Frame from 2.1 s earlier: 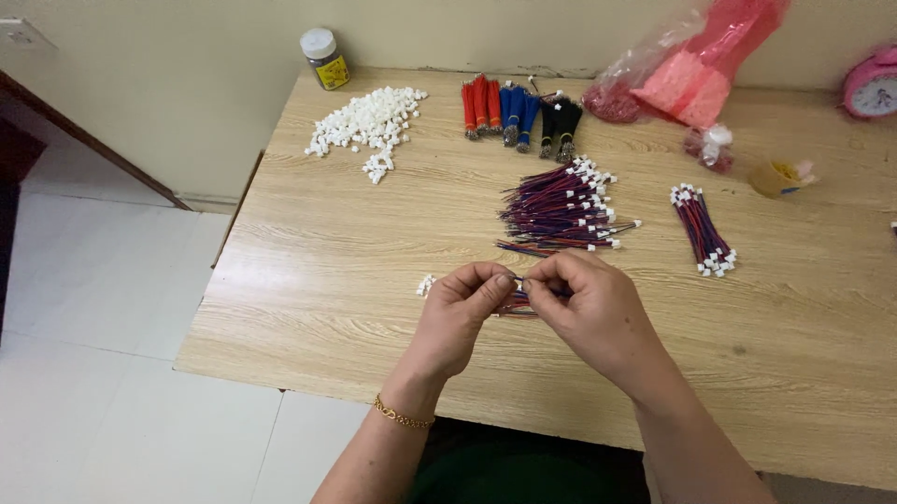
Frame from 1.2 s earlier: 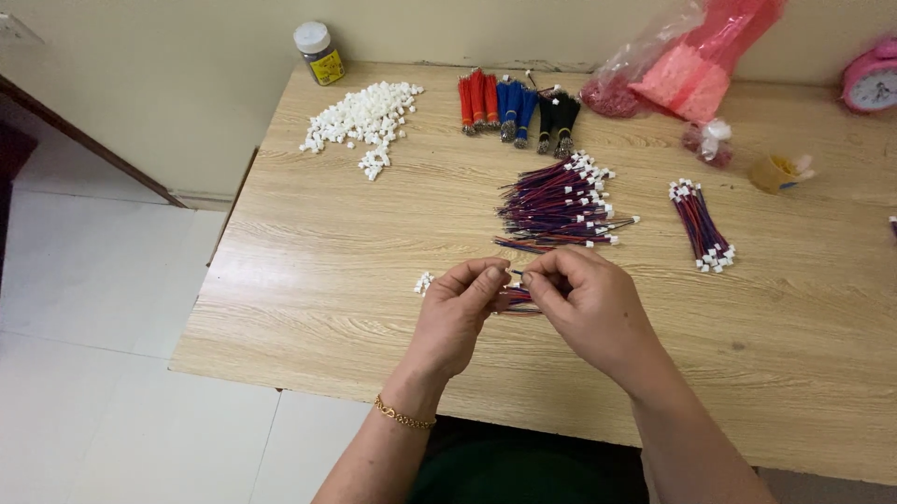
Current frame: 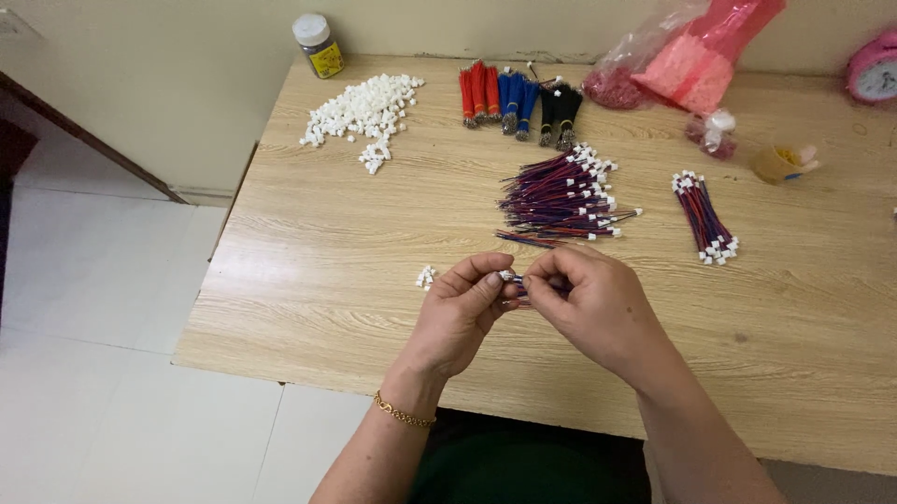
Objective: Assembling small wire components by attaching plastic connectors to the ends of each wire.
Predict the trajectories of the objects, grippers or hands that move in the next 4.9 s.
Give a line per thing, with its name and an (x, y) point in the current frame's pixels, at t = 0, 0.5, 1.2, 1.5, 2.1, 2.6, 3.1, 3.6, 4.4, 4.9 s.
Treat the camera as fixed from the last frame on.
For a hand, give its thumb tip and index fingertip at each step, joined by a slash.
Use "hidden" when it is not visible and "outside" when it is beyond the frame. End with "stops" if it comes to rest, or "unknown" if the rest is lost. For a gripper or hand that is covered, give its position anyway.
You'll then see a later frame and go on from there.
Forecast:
left hand: (498, 277)/(508, 261) (502, 276)/(513, 265) (499, 270)/(509, 260) (495, 266)/(505, 255) (501, 270)/(512, 259) (502, 271)/(513, 262) (507, 276)/(517, 267) (493, 283)/(501, 272) (493, 296)/(497, 285) (509, 264)/(502, 228)
right hand: (528, 281)/(534, 286) (533, 281)/(539, 286) (523, 271)/(518, 267) (522, 283)/(517, 280) (533, 275)/(537, 281) (536, 277)/(541, 285) (537, 277)/(542, 286) (522, 284)/(528, 276) (560, 257)/(566, 250) (577, 251)/(580, 239)

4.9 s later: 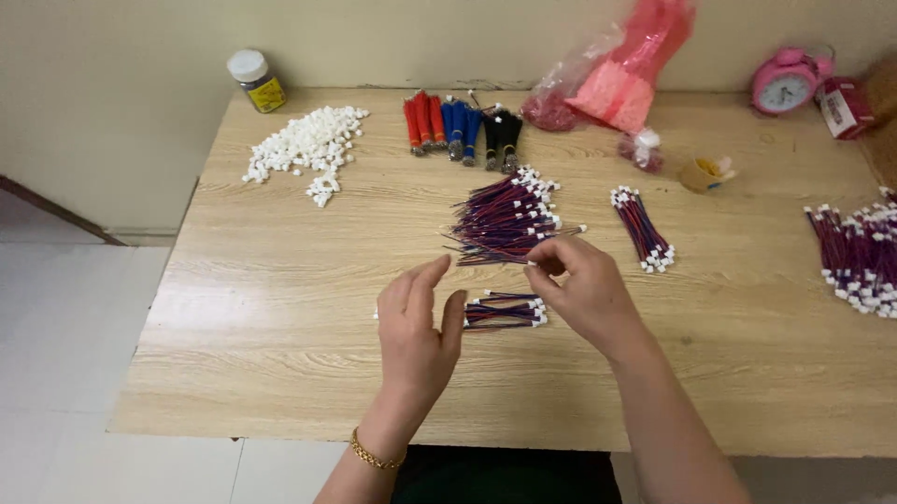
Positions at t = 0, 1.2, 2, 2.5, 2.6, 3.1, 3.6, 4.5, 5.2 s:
red, blue and black wire set: (496, 260) (483, 301) (498, 294) (500, 291) (500, 292) (499, 294) (495, 296) (493, 300) (513, 304)
left hand: (461, 293)/(450, 259) (469, 301)/(473, 303) (452, 288)/(461, 290) (452, 288)/(461, 284) (453, 289)/(461, 285) (454, 289)/(461, 287) (452, 290)/(460, 289) (454, 290)/(466, 287) (407, 297)/(408, 287)
right hand: (527, 273)/(529, 261) (487, 297)/(480, 299) (491, 292)/(486, 301) (491, 288)/(486, 298) (489, 290)/(485, 299) (482, 294)/(482, 303) (481, 298)/(479, 301) (476, 301)/(476, 304) (488, 306)/(493, 305)

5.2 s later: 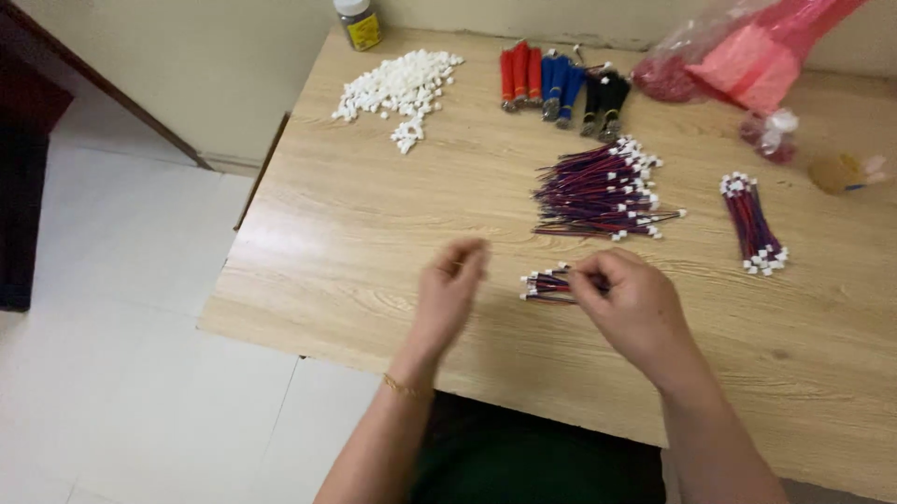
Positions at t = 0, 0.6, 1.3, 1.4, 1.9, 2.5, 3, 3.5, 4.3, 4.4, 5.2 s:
red, blue and black wire set: (596, 280) (593, 280) (589, 290) (589, 290) (588, 292) (585, 295) (583, 292) (584, 294) (571, 276) (571, 276) (578, 287)
left hand: (479, 255)/(480, 246) (453, 281)/(452, 275) (537, 286)/(536, 270) (536, 285)/(538, 271) (538, 286)/(540, 273) (541, 289)/(543, 275) (543, 286)/(546, 273) (546, 289)/(548, 276) (525, 268)/(533, 258) (526, 268)/(535, 258) (538, 278)/(540, 263)
right hand: (569, 277)/(573, 277) (571, 276)/(572, 281) (569, 291)/(571, 296) (568, 292)/(571, 295) (571, 292)/(574, 298) (569, 293)/(573, 301) (567, 288)/(565, 293) (561, 293)/(562, 302) (550, 280)/(545, 273) (553, 279)/(553, 276) (565, 271)/(565, 280)

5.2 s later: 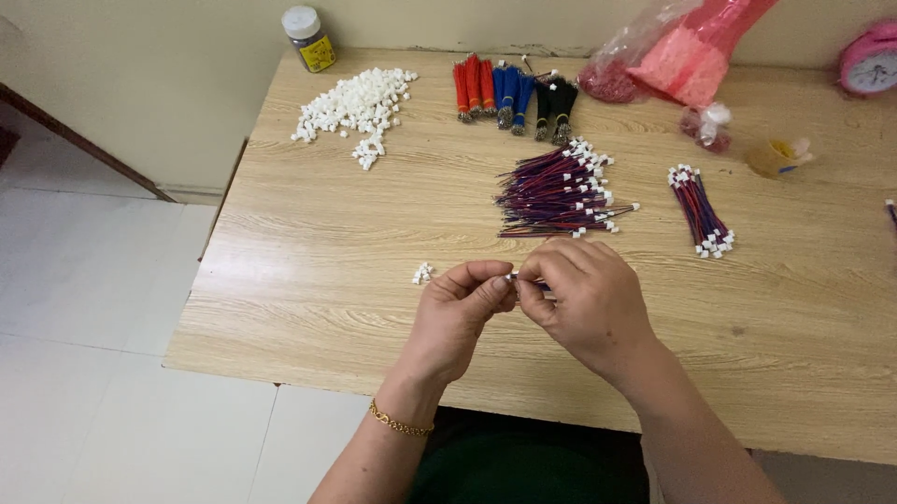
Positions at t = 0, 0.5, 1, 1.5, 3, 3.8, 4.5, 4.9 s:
red, blue and black wire set: (600, 216) (600, 216) (600, 213) (620, 196) (533, 275) (543, 268) (527, 271) (548, 262)
left hand: (505, 281)/(506, 267) (493, 297)/(495, 287) (482, 295)/(482, 282) (505, 268)/(504, 243) (510, 274)/(515, 275) (506, 263)/(508, 261) (504, 270)/(504, 264) (413, 277)/(407, 259)
right hand: (528, 272)/(528, 281) (575, 262)/(575, 253) (636, 214)/(630, 196) (649, 204)/(652, 191) (529, 271)/(527, 272) (534, 265)/(534, 270) (526, 268)/(518, 266) (537, 266)/(533, 267)

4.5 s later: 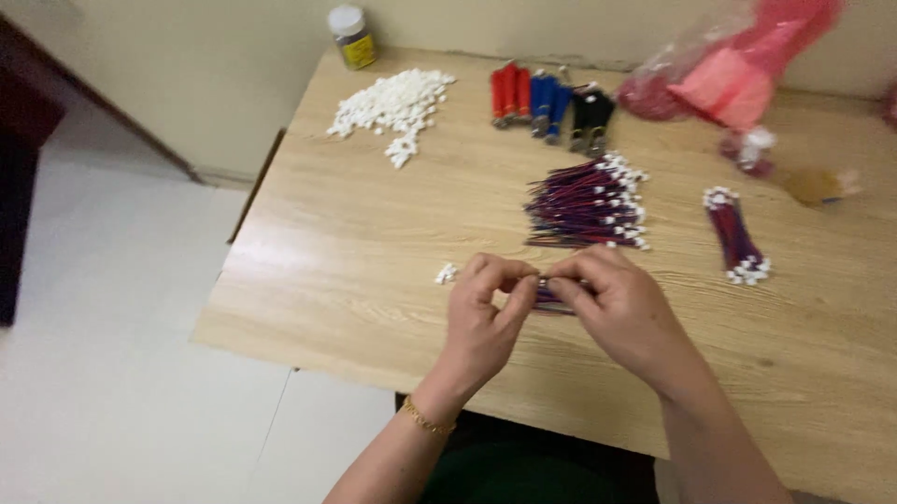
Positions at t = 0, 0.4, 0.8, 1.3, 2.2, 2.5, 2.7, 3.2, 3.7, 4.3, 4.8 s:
red, blue and black wire set: (561, 281) (581, 276) (577, 274) (576, 282) (583, 285) (579, 287) (582, 287) stops
small white plastic connector: hidden hidden hidden hidden hidden (521, 268) (531, 276) (538, 281) (545, 284) stops
left hand: (533, 278)/(533, 272) (437, 277)/(432, 259) (439, 285)/(435, 282) (453, 285)/(448, 273) (477, 267)/(476, 261) (520, 271)/(521, 256) (532, 282)/(532, 267) (532, 284)/(536, 270) (542, 286)/(545, 273) stops
right hand: (555, 278)/(548, 275) (565, 277)/(561, 278) (559, 278)/(555, 279) (557, 281)/(554, 283) (559, 284)/(557, 287) (558, 283)/(554, 290) (559, 286)/(559, 292) stops

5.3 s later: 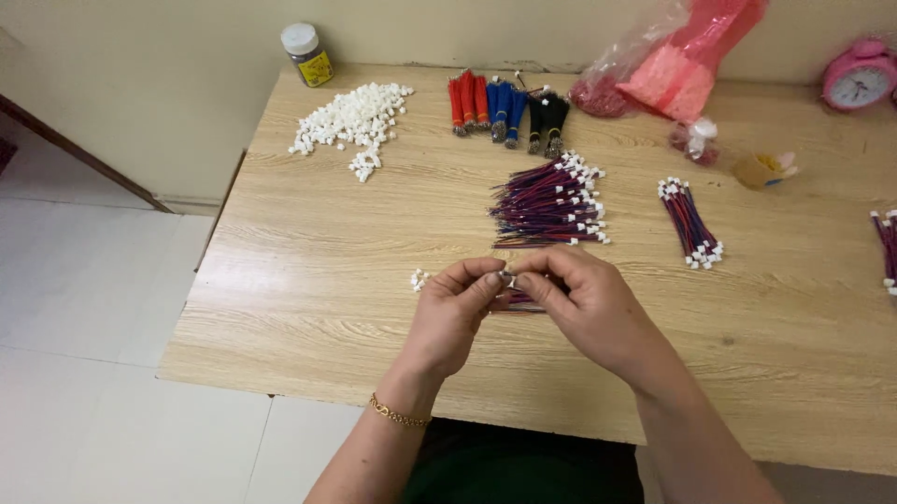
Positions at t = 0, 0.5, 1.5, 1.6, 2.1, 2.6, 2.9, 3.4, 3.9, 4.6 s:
red, blue and black wire set: (541, 280) (540, 284) (542, 293) (536, 292) (530, 299) (530, 299) (530, 299) hidden hidden hidden
red, blue and black wire set: hidden hidden hidden hidden (534, 243) (533, 243) (540, 233) (555, 222) (532, 269) (530, 271)
left hand: (498, 277)/(501, 266) (497, 281)/(501, 269) (500, 285)/(503, 272) (497, 289)/(499, 277) (481, 300)/(484, 288) (484, 298)/(487, 283) (486, 277)/(470, 239) (519, 262)/(510, 217) (532, 276)/(541, 274) (501, 279)/(507, 280)
right hand: (520, 277)/(512, 280) (521, 285)/(526, 290) (519, 281)/(527, 286) (515, 285)/(522, 289) (570, 257)/(575, 247) (567, 249)/(570, 240) (575, 238)/(577, 216) (600, 224)/(595, 203) (553, 279)/(546, 235) (524, 276)/(520, 255)

